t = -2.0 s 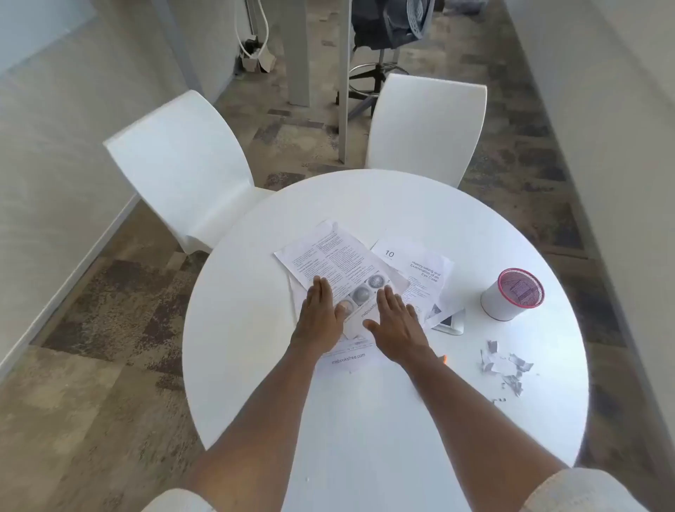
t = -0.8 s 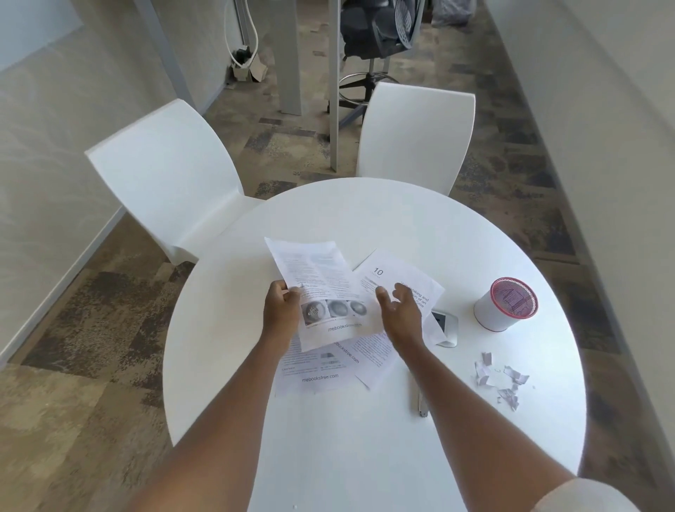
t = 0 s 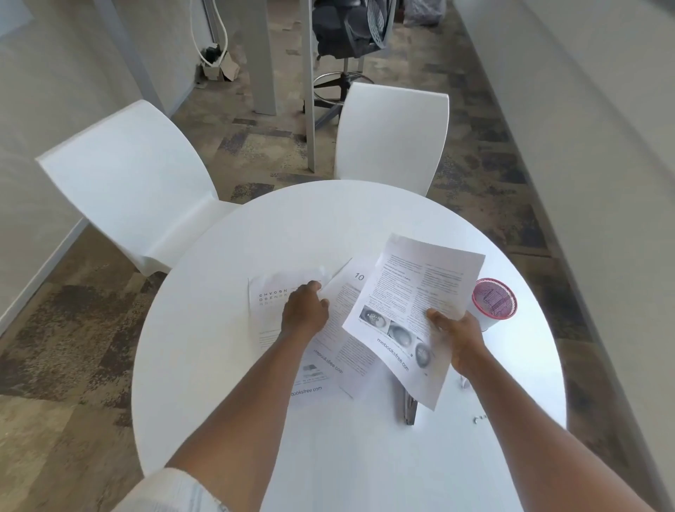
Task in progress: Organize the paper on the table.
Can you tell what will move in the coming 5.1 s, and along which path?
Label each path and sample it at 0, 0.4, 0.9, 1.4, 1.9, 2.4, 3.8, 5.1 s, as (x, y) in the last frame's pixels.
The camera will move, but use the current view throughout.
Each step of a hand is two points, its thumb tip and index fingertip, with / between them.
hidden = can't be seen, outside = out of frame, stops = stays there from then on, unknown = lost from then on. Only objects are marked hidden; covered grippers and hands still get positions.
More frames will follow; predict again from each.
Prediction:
printed sheet with three round pictures: (416, 311) (405, 323) (382, 324) (355, 319) (345, 311) (369, 318) (363, 340) (314, 314)
printed sheet headed 10: (346, 329) (352, 309) (338, 322) hidden hidden hidden hidden hidden
printed sheet with rows of dots: (281, 327) (281, 327) (281, 327) (281, 327) (281, 327) (296, 344) (296, 347) hidden
left hand: (324, 300)/(317, 286) (342, 308)/(322, 286) (337, 302)/(338, 300) (335, 312)/(332, 289) (322, 294)/(326, 266) (275, 310)/(261, 309) (291, 346)/(269, 341) (292, 293)/(305, 287)
right hand: (428, 314)/(431, 305) (424, 321)/(427, 312) (403, 323)/(405, 316) (381, 315)/(383, 312) (370, 299)/(357, 299) (396, 306)/(397, 300) (383, 332)/(382, 320) (340, 309)/(332, 308)

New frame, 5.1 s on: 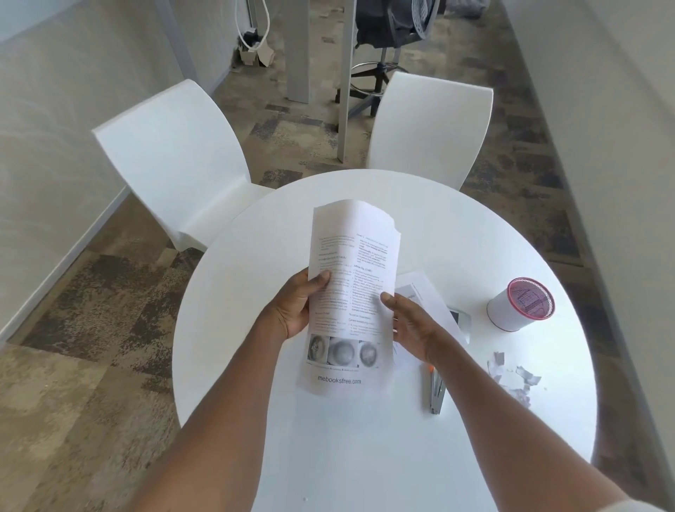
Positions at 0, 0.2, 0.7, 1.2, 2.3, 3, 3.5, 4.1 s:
printed sheet with three round pictures: (351, 296) (364, 290) (452, 275) (431, 294) (387, 274) (380, 279) (377, 276) (342, 266)
printed text sheet: (424, 306) (424, 306) (375, 339) (366, 336) hidden hidden hidden hidden
left hand: (334, 274)/(344, 270) (342, 266)/(347, 260) (376, 297)/(361, 276) (374, 282)/(368, 281) (367, 266)/(378, 254) (349, 283)/(343, 265) (339, 298)/(338, 275) (324, 276)/(322, 266)
right hand: (379, 293)/(368, 293) (383, 291)/(373, 283) (468, 276)/(465, 267) (451, 298)/(445, 287) (403, 293)/(395, 278) (406, 297)/(408, 287) (404, 309)/(403, 301) (396, 317)/(416, 307)

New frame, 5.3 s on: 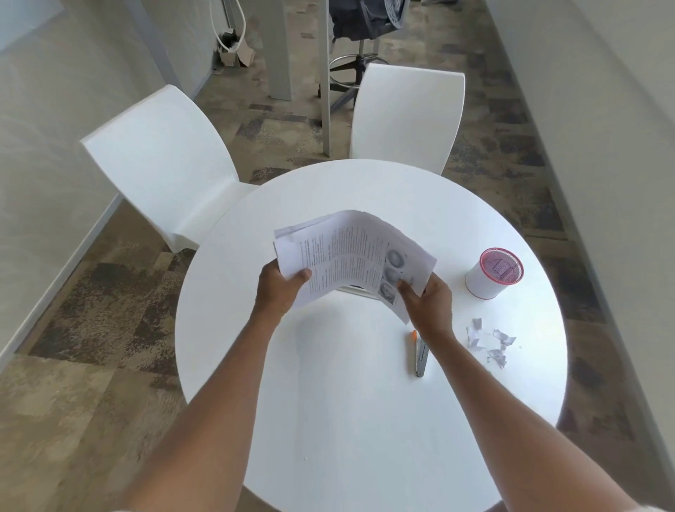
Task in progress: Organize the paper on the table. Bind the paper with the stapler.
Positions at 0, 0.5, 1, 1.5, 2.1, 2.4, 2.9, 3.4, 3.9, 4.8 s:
printed sheet with three round pictures: (354, 255) (348, 281) (350, 282) (368, 282) (364, 260) (354, 278) (357, 301) (333, 321) (334, 333) (348, 335)
metal stapler with orange tips: (420, 354) (420, 354) (420, 354) (420, 354) (420, 354) (420, 354) (420, 354) (420, 354) (431, 326) (428, 271)
left hand: (307, 272)/(300, 265) (307, 297)/(302, 289) (306, 298)/(301, 293) (310, 286)/(298, 279) (327, 256)/(326, 253) (323, 264)/(319, 261) (341, 275)/(339, 268) (338, 292)/(330, 268) (344, 306)/(338, 301) (357, 313)/(356, 305)
right hand: (400, 282)/(403, 281) (398, 304)/(404, 295) (401, 308)/(405, 307) (408, 304)/(408, 307) (386, 305)/(387, 304) (382, 320)/(383, 313) (401, 290)/(399, 289) (414, 325)/(437, 331) (419, 333)/(432, 335) (407, 295)/(406, 289)

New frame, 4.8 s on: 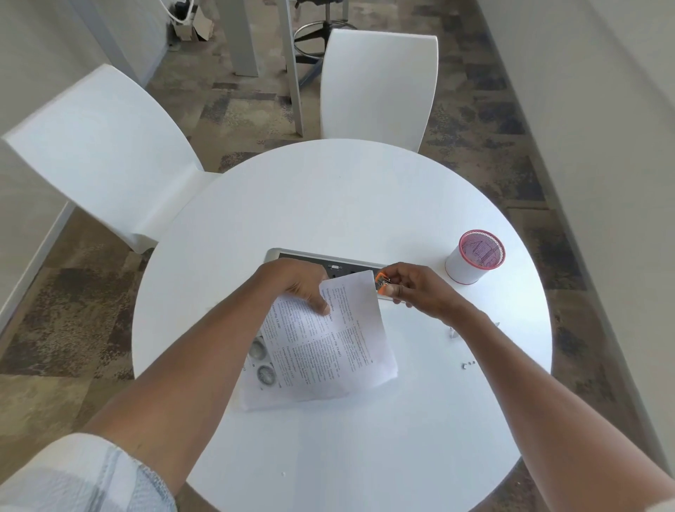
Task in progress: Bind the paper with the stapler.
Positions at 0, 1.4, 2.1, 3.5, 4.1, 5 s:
printed sheet with three round pictures: (320, 340) (317, 345) (320, 344) (310, 332) (304, 324) (326, 273)
metal stapler with orange tips: (388, 283) (389, 290) (389, 291) (400, 324) (407, 352) (407, 352)
left hand: (328, 315)/(327, 305) (326, 320)/(328, 310) (332, 315)/(335, 308) (322, 306)/(317, 296) (316, 294)/(312, 286) (337, 262)/(334, 227)
right hand: (381, 292)/(380, 284) (373, 297)/(375, 276) (374, 294)/(373, 284) (391, 325)/(403, 322) (401, 302)/(406, 292) (354, 217)/(353, 237)

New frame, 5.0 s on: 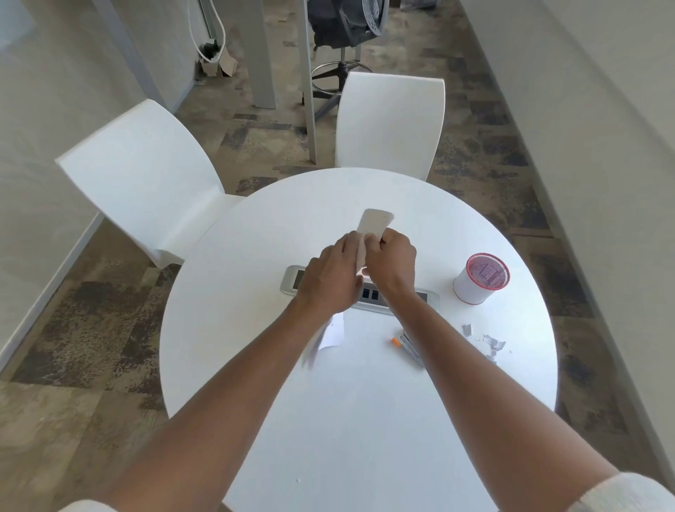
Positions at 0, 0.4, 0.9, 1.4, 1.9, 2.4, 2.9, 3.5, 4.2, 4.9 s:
printed sheet with three round pictures: (346, 287) (342, 289) (351, 303) (354, 299) (355, 299) (355, 303) (364, 291) (341, 291) (330, 263) (315, 301)
left hand: (356, 278)/(354, 247) (346, 210)/(348, 199) (350, 230)/(343, 239) (349, 233)/(345, 239) (355, 238)/(350, 241) (370, 235)/(354, 243) (355, 226)/(351, 224) (328, 223)/(327, 217) (304, 214)/(312, 205) (277, 315)/(275, 312)
right hand: (373, 238)/(371, 255) (361, 244)/(363, 254) (354, 246)/(358, 256) (360, 239)/(359, 246) (361, 233)/(359, 242) (366, 233)/(364, 242) (374, 222)/(372, 227) (363, 216)/(355, 211) (356, 290)/(359, 275) (349, 316)/(349, 318)

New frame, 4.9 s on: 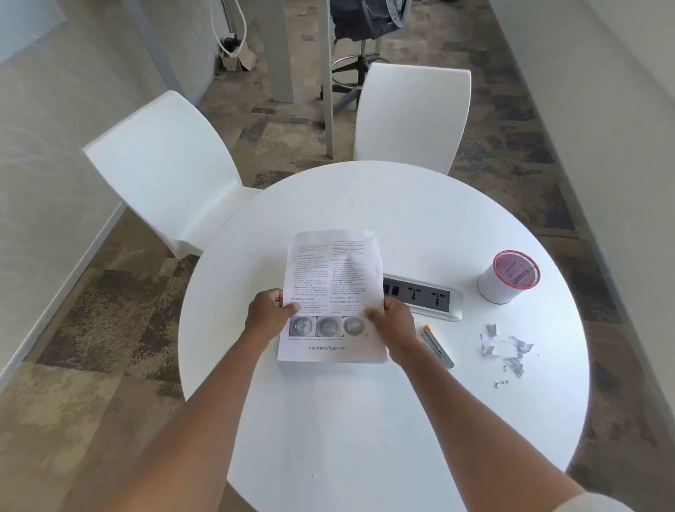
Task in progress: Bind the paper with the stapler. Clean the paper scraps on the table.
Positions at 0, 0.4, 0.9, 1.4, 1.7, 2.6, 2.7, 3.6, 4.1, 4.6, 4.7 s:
printed sheet with three round pictures: (333, 296) (333, 310) stops
torn paper scraps: (505, 349) (505, 349) (505, 349) (505, 349) (505, 349) (505, 349) (505, 349) (502, 343) (502, 338) (519, 322) (534, 299)
left hand: (296, 308)/(293, 305) (298, 319)/(290, 321) (294, 324)/(287, 320) (335, 326)/(321, 297) (375, 336)/(380, 300) (471, 347)/(471, 316) (473, 353)/(474, 322) (465, 354)/(463, 325) stops
right hand: (369, 311)/(369, 314) (369, 326)/(377, 329) (381, 332)/(390, 322) (423, 353)/(444, 347) (424, 350)/(441, 348) (544, 356)/(533, 342) (554, 362)/(541, 339) (487, 359)/(484, 322) (502, 343)/(497, 347) (516, 322)/(507, 320) (528, 305)/(521, 302)

